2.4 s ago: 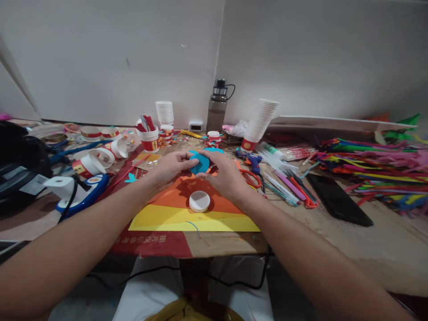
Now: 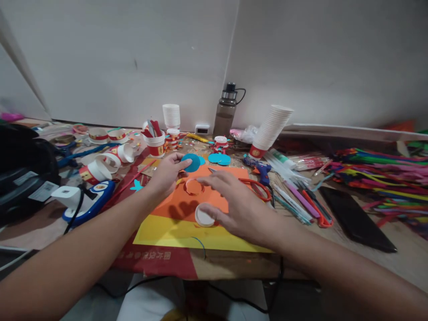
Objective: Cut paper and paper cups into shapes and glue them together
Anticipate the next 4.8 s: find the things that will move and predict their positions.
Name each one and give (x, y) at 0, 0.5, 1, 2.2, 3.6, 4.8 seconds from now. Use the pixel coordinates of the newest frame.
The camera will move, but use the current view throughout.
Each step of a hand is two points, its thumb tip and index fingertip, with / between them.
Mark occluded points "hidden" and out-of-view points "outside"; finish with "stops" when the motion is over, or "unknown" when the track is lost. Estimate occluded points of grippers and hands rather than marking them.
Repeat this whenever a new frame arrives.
blue paper circle: (191, 162) (187, 161) (191, 166) (192, 170) (165, 141) (207, 198)
left hand: (194, 160)/(188, 159) (191, 157)/(186, 155) (196, 163)/(194, 161) (198, 167)/(195, 165) (167, 136)/(165, 134) (207, 202)/(219, 198)
right hand: (202, 211)/(195, 185) (204, 224)/(197, 199) (253, 177)/(249, 170) (258, 185)/(262, 191) (263, 172)/(258, 172) (131, 195)/(135, 194)

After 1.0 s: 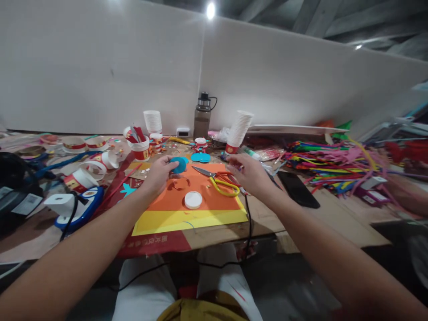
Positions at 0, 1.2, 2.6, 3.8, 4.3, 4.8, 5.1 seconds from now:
blue paper circle: (178, 165) (179, 168) (153, 145) (194, 185) (190, 180) (177, 163) (175, 158)
left hand: (182, 162)/(179, 161) (183, 165)/(181, 164) (154, 141)/(152, 139) (194, 188)/(202, 184) (191, 182)/(198, 178) (179, 160)/(182, 156) (180, 159)/(179, 154)
right hand: (227, 168)/(225, 163) (233, 175)/(236, 179) (235, 164)/(232, 165) (124, 196)/(128, 195) unknown

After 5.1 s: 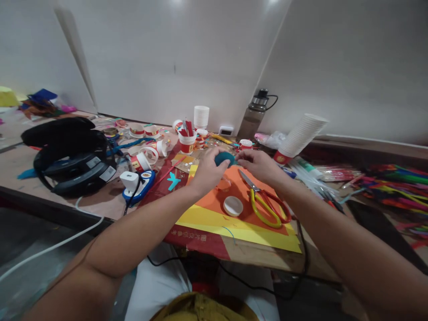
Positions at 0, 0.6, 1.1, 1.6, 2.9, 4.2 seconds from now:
blue paper circle: (225, 160) (238, 167) (243, 206) (244, 207) (228, 173) (233, 173)
blue paper strip: hidden (255, 163) (259, 218) (260, 220) hidden (250, 181)
blue paper strip: hidden hidden (172, 176) (171, 176) hidden (247, 201)
left hand: (230, 162)/(230, 156) (244, 167)/(240, 161) (244, 209)/(250, 206) (243, 210)/(253, 204) (237, 174)/(231, 170) (238, 172)/(234, 171)
right hand: (237, 161)/(235, 164) (240, 142)/(236, 151) (179, 176)/(176, 177) (174, 179)/(173, 175) (245, 200)/(243, 201) (250, 176)/(248, 174)

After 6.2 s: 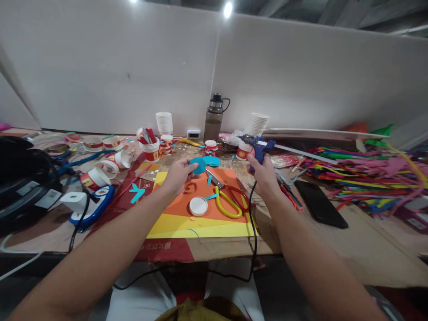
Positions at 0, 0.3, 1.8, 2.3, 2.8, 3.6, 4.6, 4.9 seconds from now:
dark blue hot glue gun: (258, 147) (243, 151) hidden (230, 160) (238, 158) (250, 155) (250, 170) (250, 170)
right hand: (247, 156)/(252, 154) (237, 162)/(238, 157) unknown

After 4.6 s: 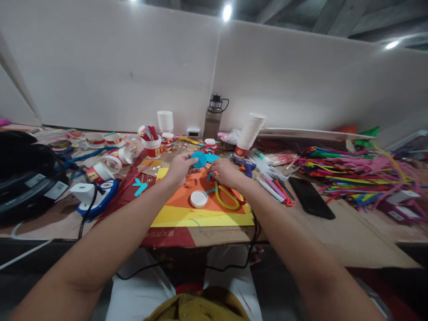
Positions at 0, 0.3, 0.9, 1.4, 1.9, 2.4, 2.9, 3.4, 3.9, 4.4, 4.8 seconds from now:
blue paper circle: (199, 160) (199, 161) (202, 165) (206, 171) (207, 173) (207, 173) (206, 173) (206, 172) (206, 173) (207, 168) (213, 161)
blue paper strip: (209, 172) (209, 168) (214, 161) (211, 161) (211, 162) (211, 162) (210, 162) (211, 162) (211, 162) (212, 160) (214, 150)
left hand: (199, 159)/(199, 157) (202, 159)/(200, 157) (204, 164)/(204, 162) (208, 171)/(207, 168) (211, 172)/(210, 169) (214, 171)/(210, 169) (212, 171)/(209, 171) (211, 169)/(208, 167) (211, 170)/(207, 166) (211, 167)/(212, 162) (193, 155)/(189, 158)
right hand: (213, 176)/(207, 175) (212, 177)/(209, 178) (216, 158)/(216, 158) (214, 163)/(213, 161) (213, 165)/(213, 162) (212, 165)/(212, 163) (210, 165)/(210, 163) (209, 167)/(211, 160) (208, 169)/(210, 158) (208, 165)/(205, 163) (215, 157)/(216, 159)

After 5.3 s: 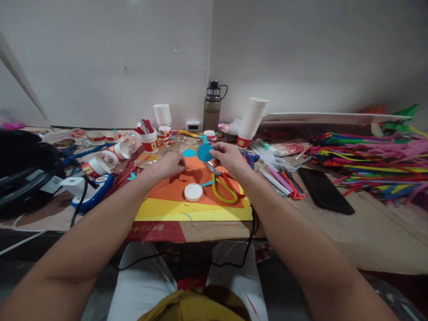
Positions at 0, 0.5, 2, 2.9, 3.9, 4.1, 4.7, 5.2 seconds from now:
red paper cup ring: (184, 171) (190, 158) (190, 147) (195, 149) (199, 149) (199, 149) (202, 149) (203, 149)
left hand: (183, 168)/(184, 171) (189, 157)/(186, 150) (196, 150)/(192, 146) (198, 150)/(200, 146) (199, 152)/(200, 148) (200, 153)/(201, 148) stops
right hand: (208, 152)/(209, 153) (206, 150)/(211, 150) (209, 145)/(214, 146) (208, 148)/(210, 149) (209, 149)/(212, 148) (209, 150)/(212, 149) (211, 152)/(211, 154) (211, 152)/(210, 155)

